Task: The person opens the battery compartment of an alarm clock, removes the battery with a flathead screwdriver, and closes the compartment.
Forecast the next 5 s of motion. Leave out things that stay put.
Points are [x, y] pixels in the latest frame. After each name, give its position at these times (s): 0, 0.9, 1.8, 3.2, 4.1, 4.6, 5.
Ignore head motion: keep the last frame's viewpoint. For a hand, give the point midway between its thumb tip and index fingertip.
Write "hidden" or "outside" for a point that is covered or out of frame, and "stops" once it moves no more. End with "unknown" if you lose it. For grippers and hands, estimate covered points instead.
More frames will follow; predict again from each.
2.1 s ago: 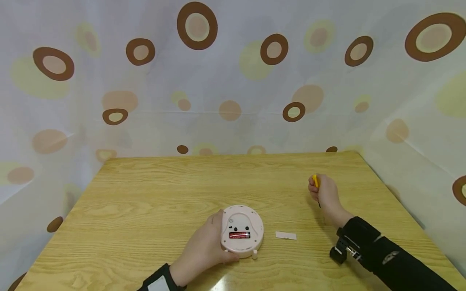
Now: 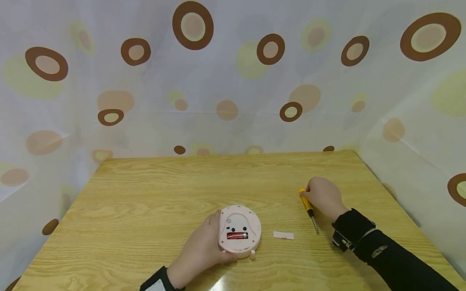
right hand: [307, 197] [307, 196] [287, 194] [255, 230] [253, 230] [251, 228] [251, 226]

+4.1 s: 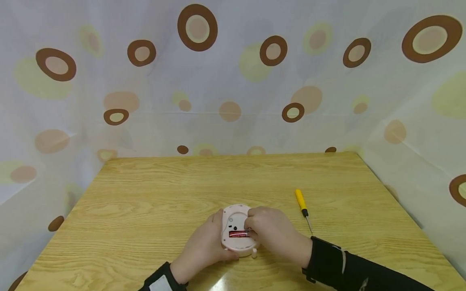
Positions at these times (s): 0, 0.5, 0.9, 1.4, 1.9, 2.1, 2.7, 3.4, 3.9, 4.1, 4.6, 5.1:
right hand: [255, 229] [253, 227] [253, 224] [251, 224] [250, 230] [250, 231] [251, 230] [248, 232] [246, 234] stops

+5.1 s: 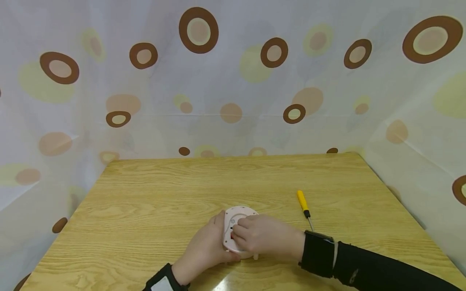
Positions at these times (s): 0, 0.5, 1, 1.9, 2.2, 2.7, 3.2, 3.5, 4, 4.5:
right hand: [245, 236] [244, 235] [244, 238] [250, 241] [259, 240] [280, 222] [301, 212] [312, 210] [323, 208] [329, 211]

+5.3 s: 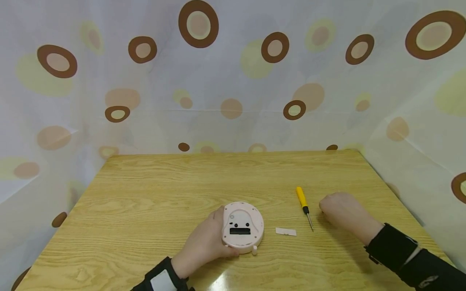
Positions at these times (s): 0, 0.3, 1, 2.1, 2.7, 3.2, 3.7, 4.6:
pink battery compartment cover: [286, 231] [286, 231] [286, 231] [286, 231] [286, 231] [283, 231] [282, 230] [283, 223]
right hand: [329, 209] [329, 211] [330, 211] [318, 210] [295, 227] [288, 231] [292, 231] [288, 222]

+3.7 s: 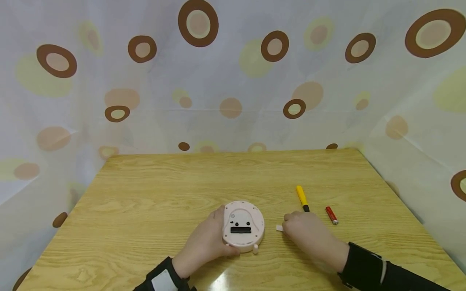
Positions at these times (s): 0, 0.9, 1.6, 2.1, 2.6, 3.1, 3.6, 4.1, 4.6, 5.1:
pink battery compartment cover: [282, 229] [283, 221] [267, 217] [251, 211] [243, 220] [236, 230] stops
right hand: [293, 230] [289, 221] [278, 216] [264, 216] [257, 229] [256, 235] [251, 230] [249, 229] [249, 228] [251, 235]

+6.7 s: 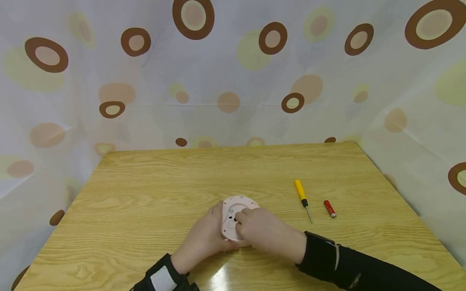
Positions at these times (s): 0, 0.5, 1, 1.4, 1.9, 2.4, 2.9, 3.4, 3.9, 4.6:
right hand: [250, 226] [251, 229] [247, 222] [256, 216] [256, 221] [252, 219] [259, 219] [259, 215] [260, 218] [264, 218]

